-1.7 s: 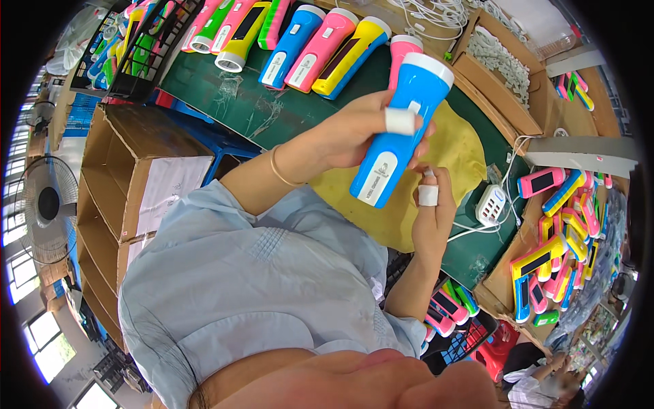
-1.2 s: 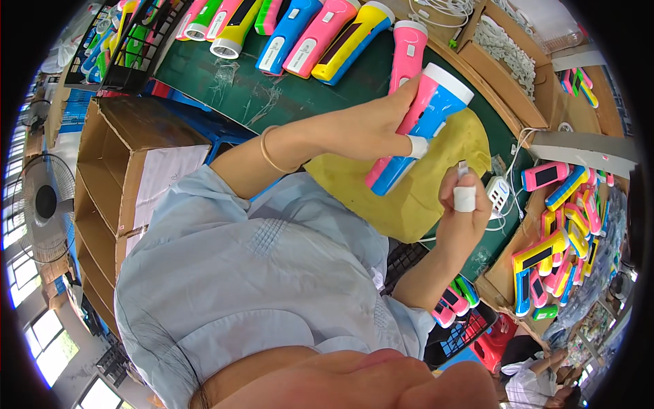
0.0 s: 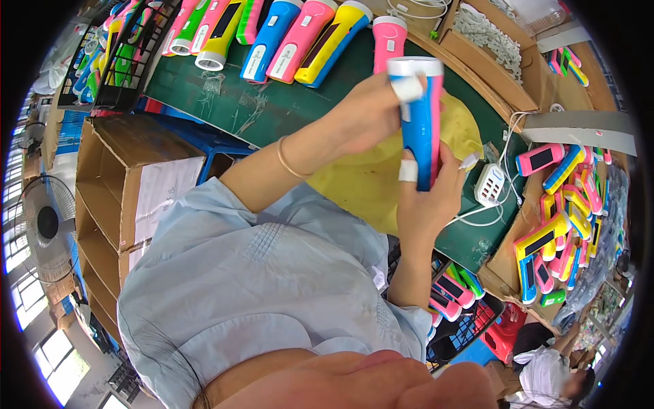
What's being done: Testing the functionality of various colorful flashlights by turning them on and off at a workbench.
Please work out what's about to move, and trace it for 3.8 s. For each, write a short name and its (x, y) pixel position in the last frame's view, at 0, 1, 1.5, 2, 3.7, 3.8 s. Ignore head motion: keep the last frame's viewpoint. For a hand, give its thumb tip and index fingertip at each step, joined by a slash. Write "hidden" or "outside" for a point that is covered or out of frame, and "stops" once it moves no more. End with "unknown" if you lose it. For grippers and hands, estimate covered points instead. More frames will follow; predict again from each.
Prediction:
blue and pink flashlight: (420, 123) (584, 206) (585, 189) stops
blue and pink flashlight: hidden outside outside (405, 181) (384, 186) (383, 182)
white USB charging cable: (460, 219) (456, 232) (459, 229) (436, 228) (473, 212) (474, 211)
left hand: (415, 80)/(437, 80) outside outside (373, 170)/(404, 162) (408, 208)/(403, 191) (405, 204)/(399, 188)
right hand: (409, 154)/(433, 142) (578, 216)/(575, 212) (561, 201)/(557, 179) (458, 166)/(453, 154) (425, 137)/(415, 134) (419, 134)/(411, 131)

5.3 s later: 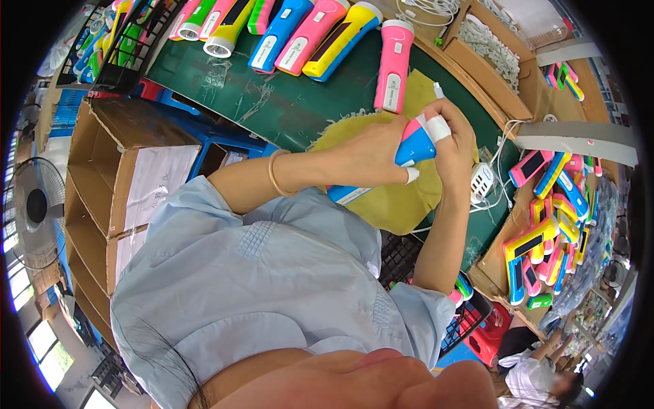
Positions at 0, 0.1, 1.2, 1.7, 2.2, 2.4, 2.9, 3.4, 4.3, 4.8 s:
blue and pink flashlight: (393, 160) (386, 169) (401, 124) (403, 130) (399, 152) (405, 142) (407, 122) (453, 226) (443, 293) (444, 292)
white USB charging cable: (476, 210) (474, 209) (448, 217) (444, 219) (444, 220) (443, 218) (454, 218) (439, 222) (419, 228) (410, 208)
left hand: (412, 174)/(404, 140) (413, 183)/(405, 151) (420, 88)/(434, 114) (421, 99)/(429, 120) (417, 129)/(422, 142) (414, 128)/(420, 121) (428, 140)/(415, 97) (463, 239)/(464, 213) outside outside
right hand: (426, 112)/(425, 117) (422, 119)/(420, 119) (409, 167)/(404, 158) (402, 168)/(401, 160) (397, 175)/(400, 163) (405, 169)/(403, 159) (415, 172)/(417, 161) (421, 237)/(420, 218) (434, 285)/(426, 301) (423, 208)/(416, 206)

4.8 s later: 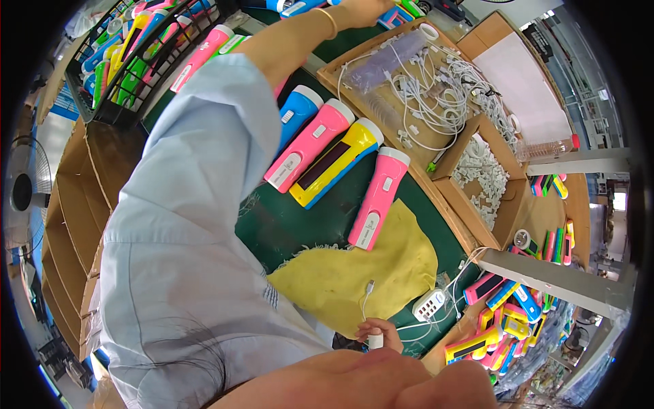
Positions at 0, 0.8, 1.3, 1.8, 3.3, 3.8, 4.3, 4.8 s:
pink and blue flashlight: (393, 14) (350, 284) (367, 283) (415, 186) (367, 263) (362, 259) (359, 240) hidden
white USB charging cable: (366, 312) (381, 320) (392, 322) (378, 328) (405, 323) (419, 327) (404, 322) (445, 304)
left hand: (375, 16)/(384, 8) (343, 320)/(377, 280) (399, 270)/(399, 272) (423, 189)/(425, 134) (384, 280)/(389, 241) (367, 283)/(388, 212) (353, 265)/(364, 213) unknown
right hand: (374, 324)/(369, 320) (326, 296)/(343, 279) (368, 287)/(376, 278) (396, 293)/(399, 285) (384, 290)/(379, 282) (382, 283)/(374, 288) (371, 269)/(369, 261) (424, 301)/(417, 294)

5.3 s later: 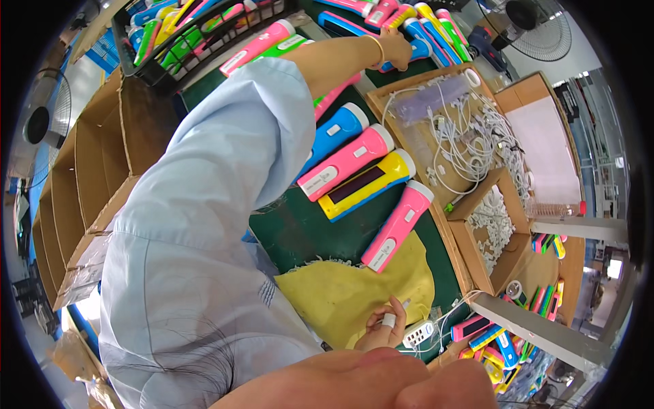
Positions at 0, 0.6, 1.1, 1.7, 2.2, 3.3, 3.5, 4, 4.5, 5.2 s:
blue and pink flashlight: (407, 54) (408, 357) (380, 281) (424, 246) (403, 271) (346, 327) (359, 313) (367, 290) (367, 296) (377, 287)
white USB charging cable: (408, 350) (395, 351) (385, 353) (396, 361) (400, 361) (383, 355) (390, 356) (391, 360) (396, 365) (394, 371)
left hand: (403, 66)/(398, 48) (355, 335)/(403, 294) (408, 276)/(404, 271) (434, 259)/(437, 212) (435, 254)/(437, 257) (340, 326)/(369, 314) (340, 316)/(381, 288) (369, 305)/(380, 262) (367, 305)/(396, 254) (389, 283)/(397, 239)
right hand: (388, 315)/(395, 298) (399, 350)/(418, 338) (376, 305)/(380, 293) (409, 319)/(415, 302) (398, 297)/(406, 294) (348, 301)/(382, 282) (379, 312)/(374, 306) (375, 317)/(367, 315) (378, 316)/(373, 315) (394, 323)/(403, 309)

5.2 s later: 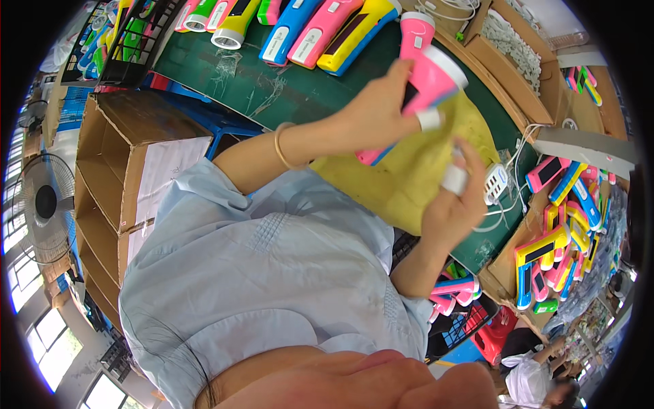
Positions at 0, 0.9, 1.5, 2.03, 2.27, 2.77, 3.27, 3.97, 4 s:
blue and pink flashlight: (414, 104) (445, 107) (436, 107) (453, 101) (567, 201) (582, 191) (595, 181) stops
pink and blue flashlight: hidden hidden hidden hidden outside outside (468, 157) (460, 112) (457, 108)
white USB charging cable: (484, 228) (472, 219) (469, 221) (491, 212) (459, 229) (467, 230) (485, 218) (458, 224) (457, 226)
left hand: (432, 118)/(418, 70) (450, 30)/(464, 79) (416, 41)/(462, 81) (453, 33)/(480, 71) outside outside (434, 161)/(447, 139) (480, 86)/(476, 96) (479, 85)/(475, 94)
right hand: (458, 160)/(461, 137) (439, 133)/(419, 120) (432, 123)/(422, 111) (463, 122)/(443, 115) (565, 214)/(555, 200) (595, 226)/(599, 219) (436, 162)/(455, 151) (430, 166)/(433, 152) (431, 166)/(432, 153)

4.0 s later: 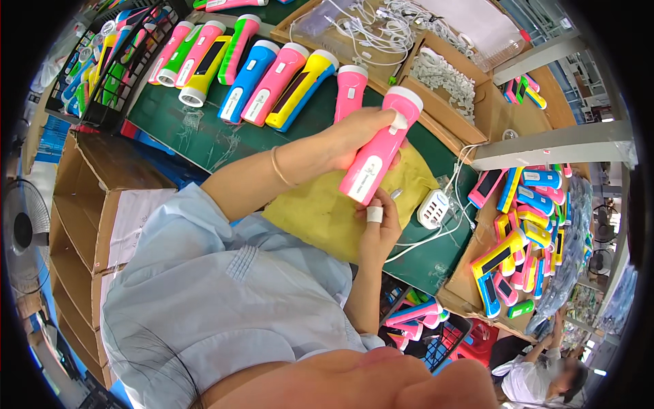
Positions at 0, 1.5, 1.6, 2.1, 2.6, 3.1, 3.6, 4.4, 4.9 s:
pink and blue flashlight: (381, 145) (341, 135) (339, 134) (356, 150) (355, 165) (360, 146) (372, 148) (392, 153) (391, 151)
white USB charging cable: (405, 251) (391, 219) (391, 219) (412, 242) (429, 237) (416, 240) (393, 261) (424, 237) (424, 239)
left hand: (405, 121)/(405, 130) (324, 82)/(378, 106) (318, 81)/(374, 103) (378, 174)/(370, 125) (375, 183)/(366, 118) (368, 169)/(359, 119) outside (409, 113)/(408, 142) (390, 99)/(393, 136)
right hand: (373, 201)/(373, 190) (322, 242)/(312, 233) (320, 245)/(311, 235) (367, 189)/(368, 177) (387, 186)/(380, 198) (376, 161)/(374, 168) (431, 218)/(420, 212) (399, 170)/(374, 164) (393, 165)/(377, 159)

